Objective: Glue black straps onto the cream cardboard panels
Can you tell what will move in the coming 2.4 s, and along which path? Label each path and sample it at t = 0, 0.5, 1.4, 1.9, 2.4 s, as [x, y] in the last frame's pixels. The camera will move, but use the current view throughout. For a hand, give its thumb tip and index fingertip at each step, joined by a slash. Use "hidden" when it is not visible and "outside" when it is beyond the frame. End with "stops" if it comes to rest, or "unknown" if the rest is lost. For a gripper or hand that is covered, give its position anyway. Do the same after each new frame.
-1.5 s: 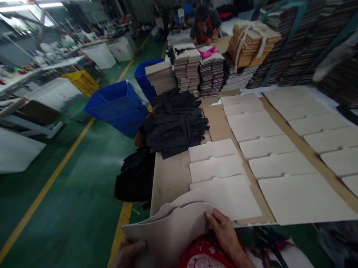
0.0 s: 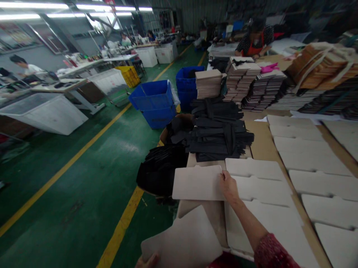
right hand: [221, 174]/[219, 175] [220, 180]/[219, 173] [225, 210]/[225, 210] [225, 212]/[227, 205] [243, 223]/[241, 218]

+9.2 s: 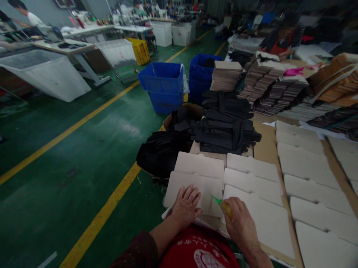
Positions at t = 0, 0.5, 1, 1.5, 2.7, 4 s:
glue bottle with green nozzle: [226, 208] [222, 205] [227, 205] [207, 197] [189, 196] [229, 177]
left hand: [202, 211]/[201, 195] [201, 211]/[201, 196] [202, 211]/[201, 196] [194, 218]/[196, 202] [198, 224]/[198, 209] [199, 193]/[204, 182]
right hand: [227, 210]/[223, 205] [223, 206]/[220, 202] [225, 205]/[225, 202] [204, 198]/[205, 194] [191, 198]/[187, 194] [226, 177]/[229, 174]

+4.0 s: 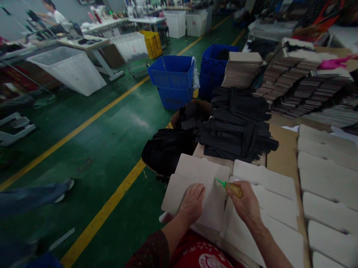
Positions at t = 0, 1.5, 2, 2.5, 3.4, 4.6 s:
glue bottle with green nozzle: [234, 189] hidden [216, 178] [198, 173] stops

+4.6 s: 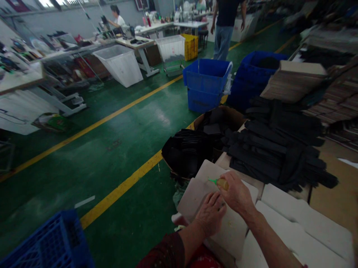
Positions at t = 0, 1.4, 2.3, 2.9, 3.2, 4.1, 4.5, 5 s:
glue bottle with green nozzle: [223, 184] [219, 182] [227, 185] outside outside outside outside outside
left hand: [225, 216]/[227, 206] [224, 217]/[228, 206] [222, 216]/[228, 207] [221, 212]/[226, 209] [238, 254]/[247, 254] [236, 261]/[248, 256] stops
right hand: [222, 184]/[221, 180] [220, 184]/[218, 180] [223, 186]/[226, 181] outside outside outside outside outside

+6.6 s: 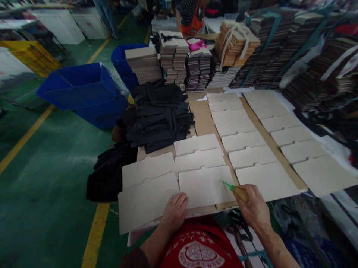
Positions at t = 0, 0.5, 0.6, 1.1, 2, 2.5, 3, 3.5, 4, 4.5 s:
glue bottle with green nozzle: [239, 193] [239, 194] [239, 193] [233, 172] [229, 167] [230, 161] [203, 168] [200, 168] stops
left hand: [183, 207]/[189, 199] [184, 207]/[189, 198] [184, 207]/[189, 198] [183, 207]/[189, 199] [183, 207]/[189, 199] [183, 207]/[189, 200] [183, 189]/[188, 180] [185, 187]/[187, 175] stops
right hand: [236, 193]/[238, 189] [236, 193]/[237, 191] [236, 193]/[238, 190] [229, 172]/[233, 169] [227, 167]/[227, 164] [227, 162]/[229, 158] [202, 169]/[201, 166] [199, 170]/[198, 166] stops

